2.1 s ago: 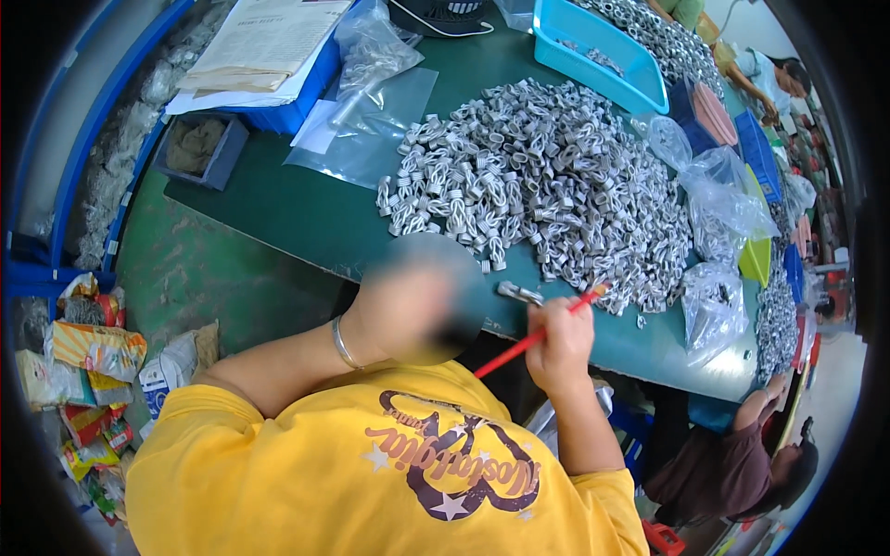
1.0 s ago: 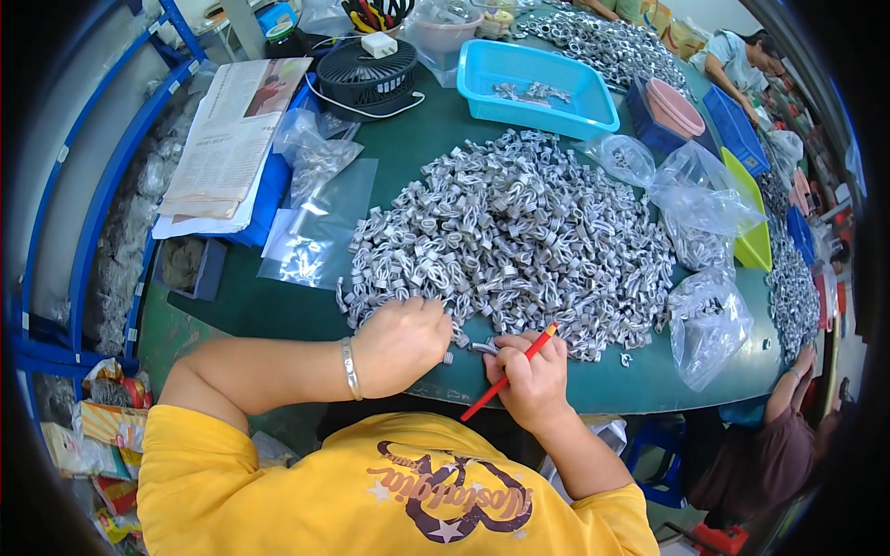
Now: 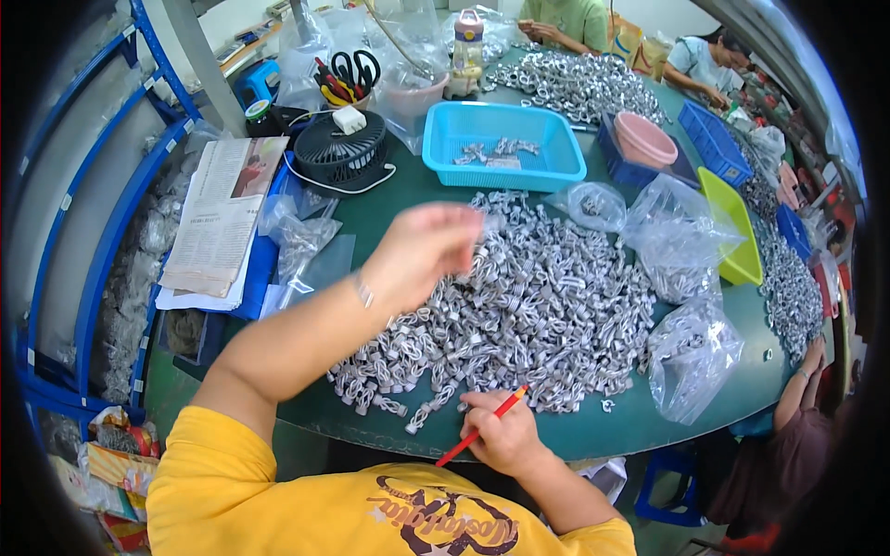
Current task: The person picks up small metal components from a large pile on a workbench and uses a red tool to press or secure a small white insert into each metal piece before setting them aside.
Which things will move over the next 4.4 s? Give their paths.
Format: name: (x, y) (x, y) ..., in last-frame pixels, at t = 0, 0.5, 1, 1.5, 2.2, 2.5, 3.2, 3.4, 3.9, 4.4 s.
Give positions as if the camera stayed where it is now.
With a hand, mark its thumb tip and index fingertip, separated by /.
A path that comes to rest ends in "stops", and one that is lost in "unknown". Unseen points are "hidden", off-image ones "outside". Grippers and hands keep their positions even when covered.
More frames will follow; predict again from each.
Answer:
red pencil-like tool: (483, 425) (519, 426) (475, 452) (475, 467) (473, 469) (474, 470) (465, 468) (470, 463) stops
silver knotted metal piece: (464, 406) (489, 406) (450, 422) (450, 433) (453, 438) (455, 440) (450, 435) (451, 434) (437, 442) (443, 437)
left hand: (470, 225)/(478, 219) (469, 393)/(487, 358) (431, 445)/(439, 405) (431, 442)/(433, 443) (432, 442)/(426, 447) (434, 447)/(421, 456) (431, 434)/(420, 445) (432, 433)/(426, 442) (429, 432)/(414, 442) (422, 431)/(415, 450)
right hand: (467, 425)/(473, 417) (494, 407)/(515, 403) (440, 450)/(474, 424) (436, 461)/(472, 441) (431, 461)/(476, 444) (430, 469)/(480, 446) (423, 459)/(466, 444) (428, 465)/(472, 441) (420, 463)/(462, 449) (433, 466)/(466, 441)

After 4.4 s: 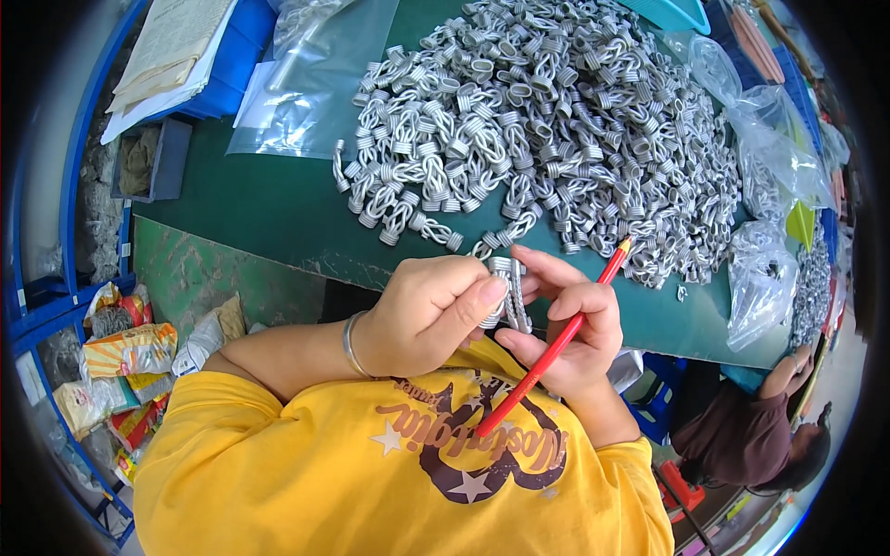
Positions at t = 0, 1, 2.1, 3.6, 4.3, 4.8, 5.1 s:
red pencil-like tool: (556, 345) (556, 351) (537, 337) (554, 324) (597, 294) (584, 317) (575, 316)
silver knotted metal piece: (517, 296) (507, 322) (509, 275) (533, 284) (540, 236) stops
silver knotted metal piece: (496, 288) (495, 300) (489, 284) (516, 277) (533, 233) stops
silver knotted metal piece: (506, 234) (506, 234) (506, 234) (506, 234) (513, 228) (530, 272) (527, 280)
left hand: (498, 285)/(475, 312) (501, 302)/(475, 308) (494, 265)/(488, 300) (506, 285)/(489, 283) (494, 248)/(495, 226) (496, 279)/(504, 248) (500, 290)/(514, 252)
right hand: (497, 338)/(554, 307) (496, 349)/(552, 337) (505, 300)/(538, 308) (509, 293)/(569, 289) (568, 257)/(597, 269) (570, 272)/(598, 273) (545, 289)/(579, 297)

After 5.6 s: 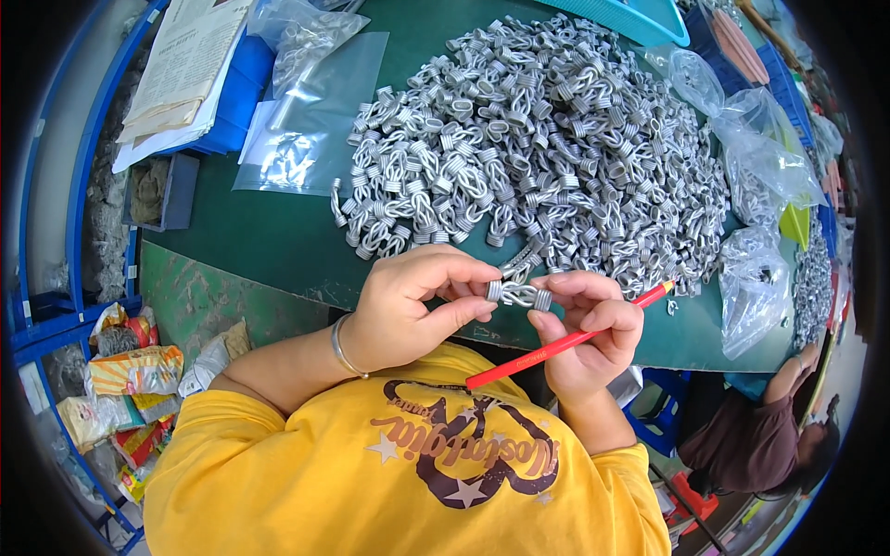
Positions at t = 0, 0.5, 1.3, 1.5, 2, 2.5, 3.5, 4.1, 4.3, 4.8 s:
red pencil-like tool: (570, 341) (572, 324) (525, 321) (508, 308) (561, 332) (564, 333) (522, 276) (530, 266) (554, 294) (564, 330)
silver knotted metal piece: (519, 295) (521, 287) (379, 224) (394, 251) (424, 287) (434, 291) (395, 254) (414, 278) (414, 281) (420, 293)
silver knotted metal piece: (425, 261) (425, 261) (425, 261) (468, 277) (491, 289) (500, 296) (392, 241) (414, 261) (413, 264) (421, 275)
silver knotted metal piece: hidden hidden hidden hidden hidden hidden hidden hidden (509, 244) (497, 291)
left hand: (479, 305)/(493, 275) (481, 306)/(493, 276) (438, 244)/(418, 229) (454, 271)/(434, 259) (470, 304)/(469, 275) (484, 315)/(485, 281) (443, 258)/(447, 241) (465, 282)/(455, 270) (465, 285)/(465, 251) (471, 296)/(471, 274)
right hand: (529, 317)/(585, 317) (534, 302)/(591, 299) (483, 305)/(507, 307) (476, 298)/(483, 293) (528, 291)/(561, 297) (518, 308)/(561, 316) (495, 260)/(521, 258) (509, 246)/(528, 242) (520, 268)/(552, 270) (523, 301)/(564, 291)

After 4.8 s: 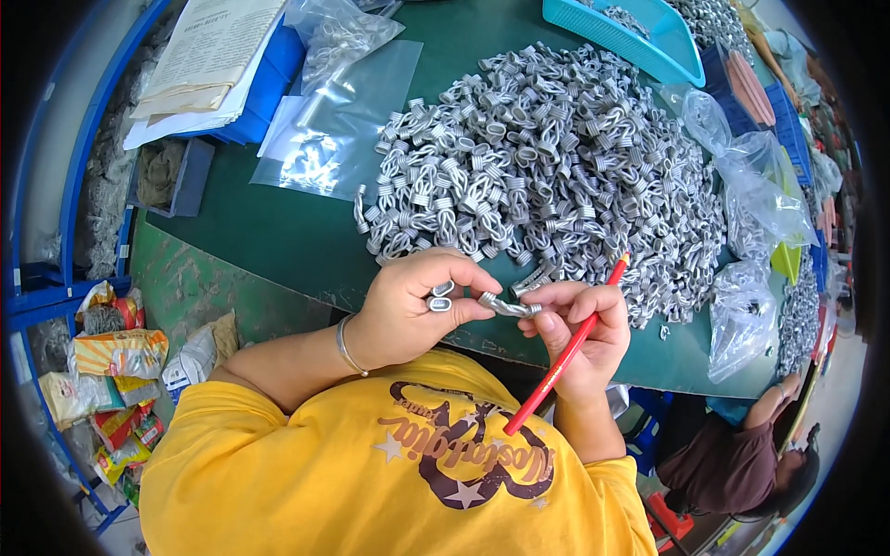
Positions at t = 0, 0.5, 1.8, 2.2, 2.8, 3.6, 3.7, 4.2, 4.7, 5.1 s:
red pencil-like tool: (570, 347) (569, 343) (530, 266) (552, 294) (603, 315) (595, 324) (600, 323) (585, 329) (575, 298) (568, 301)
silver knotted metal piece: (439, 304) (440, 306) (402, 275) (409, 276) (413, 267) (418, 275) (417, 274) (420, 278) (417, 278) (413, 275)
silver knotted metal piece: (442, 288) (444, 289) (414, 260) (423, 258) (425, 248) (432, 254) stops
silver knotted metal piece: (510, 307) (510, 310) (427, 272) (437, 269) (437, 259) (444, 267) stops
silver knotted metal piece: hidden hidden hidden (486, 259) (481, 247) (484, 256) (484, 256) (486, 258) (492, 260) (504, 258)
left hand: (484, 311)/(487, 290) (488, 320)/(489, 295) (464, 276)/(461, 261) (467, 271)/(471, 234) (467, 261)/(463, 237) (468, 267)/(470, 244) (469, 268)/(470, 245) (472, 270)/(473, 246) (473, 274)/(471, 249) (482, 274)/(485, 241)
right hand: (535, 318)/(572, 312) (533, 318)/(571, 317) (507, 254)/(522, 247) (504, 273)/(549, 278) (556, 281)/(578, 271) (526, 276)/(549, 280) (531, 276)/(554, 280) (517, 284)/(543, 282) (536, 250)/(541, 240) (516, 274)/(558, 273)

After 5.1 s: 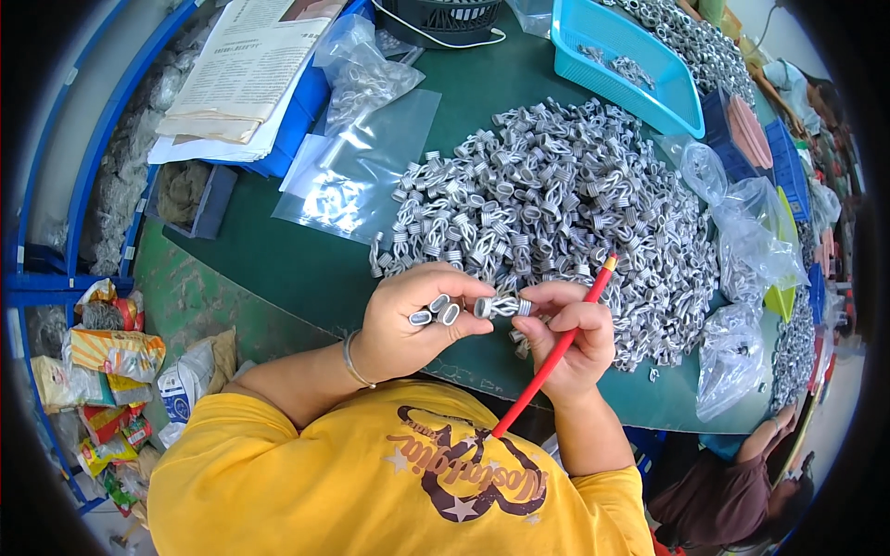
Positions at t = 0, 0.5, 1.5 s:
red pencil-like tool: (559, 347) (554, 361) (598, 348)
left hand: (483, 320)/(486, 291) (484, 321)/(495, 295) (471, 319)/(472, 308)
right hand: (513, 321)/(551, 322) (505, 333)/(551, 344) (585, 318)/(600, 323)

